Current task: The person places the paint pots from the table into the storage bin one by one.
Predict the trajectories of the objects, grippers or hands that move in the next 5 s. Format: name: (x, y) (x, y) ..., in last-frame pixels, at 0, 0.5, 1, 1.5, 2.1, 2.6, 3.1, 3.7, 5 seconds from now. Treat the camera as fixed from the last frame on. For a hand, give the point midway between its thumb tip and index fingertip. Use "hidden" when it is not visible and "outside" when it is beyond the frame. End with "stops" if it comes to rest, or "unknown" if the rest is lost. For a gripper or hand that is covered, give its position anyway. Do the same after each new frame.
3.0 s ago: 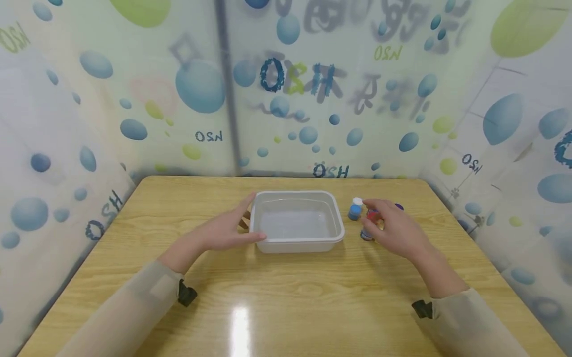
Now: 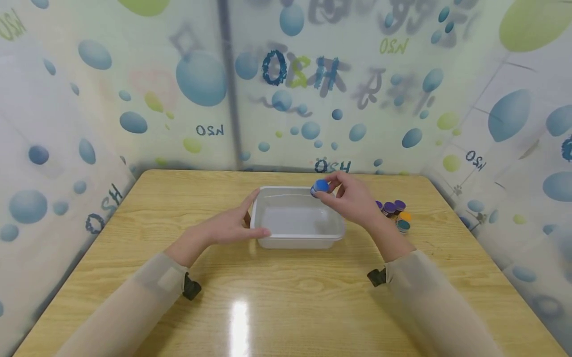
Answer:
blue-lidded paint pot: (320, 188) (294, 191) (279, 195) (273, 200) (271, 211) stops
right hand: (315, 190) (288, 193) (273, 196) (266, 200) (264, 212) (263, 210) (263, 211) (265, 208) (340, 204)

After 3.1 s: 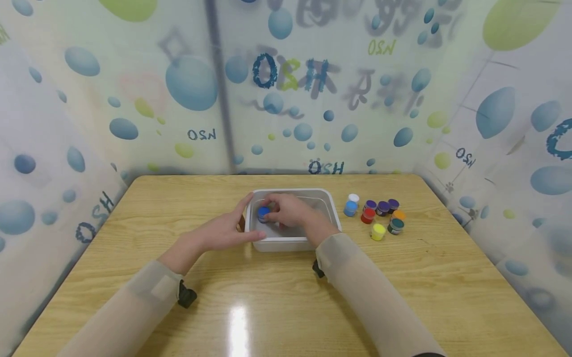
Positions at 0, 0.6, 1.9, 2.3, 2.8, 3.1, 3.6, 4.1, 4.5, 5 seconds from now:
yellow paint pot: (378, 232) (378, 232) (378, 232) (378, 232) (378, 232) (377, 232) (377, 232) (376, 232) (371, 222) (363, 210)
right hand: (257, 214) (259, 211) (333, 205) (361, 214) (375, 227) (373, 229) (372, 231) (371, 232) (366, 223) (358, 211)

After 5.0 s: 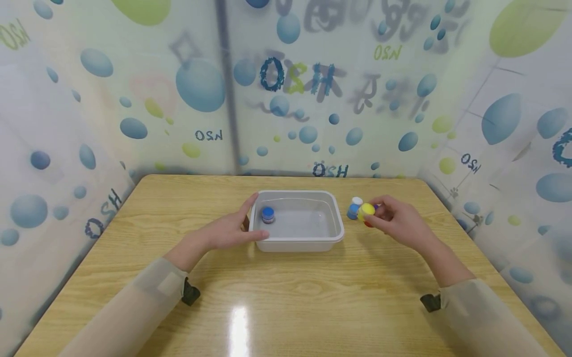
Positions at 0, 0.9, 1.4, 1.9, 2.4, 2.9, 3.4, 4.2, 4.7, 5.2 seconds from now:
yellow paint pot: (366, 212) (337, 202) (309, 205) (285, 211) (268, 213) (268, 222) stops
right hand: (362, 214) (333, 205) (304, 207) (280, 212) (263, 214) (263, 222) (263, 223) (263, 222) (262, 222) (272, 214)

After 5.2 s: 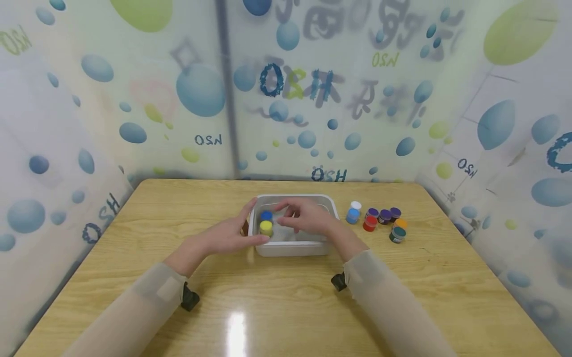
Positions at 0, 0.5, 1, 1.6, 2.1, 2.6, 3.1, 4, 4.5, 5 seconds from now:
dark green paint pot: (398, 235) (398, 235) (398, 235) (398, 235) (398, 235) (397, 235) (397, 237) (382, 229) (348, 221) (306, 218)
right hand: (271, 218) (307, 215) (351, 217) (385, 226) (394, 231) (393, 234) (391, 237) (378, 230) (344, 222) (302, 221)

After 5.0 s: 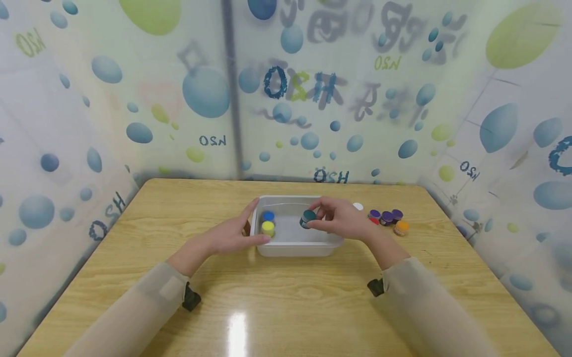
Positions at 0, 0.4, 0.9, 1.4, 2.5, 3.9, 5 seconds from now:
dark green paint pot: (308, 218) (282, 224) (272, 234) (271, 236) stops
right hand: (304, 221) (275, 226) (267, 235) (267, 236) (267, 236) (294, 222) (380, 218)

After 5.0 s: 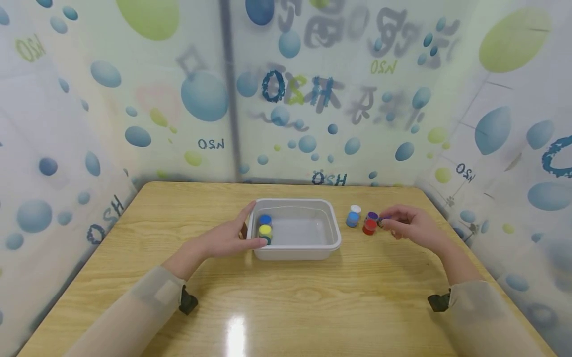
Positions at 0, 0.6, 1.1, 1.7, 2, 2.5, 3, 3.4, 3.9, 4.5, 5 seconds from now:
orange paint pot: (399, 229) (399, 229) (399, 229) (399, 229) (399, 231) (390, 230) (366, 224) (341, 217) (307, 214) (282, 214) (279, 215)
right hand: (378, 220) (401, 226) (397, 228) (393, 229) (394, 232) (386, 231) (361, 226) (337, 219) (302, 216) (276, 216) (272, 216)

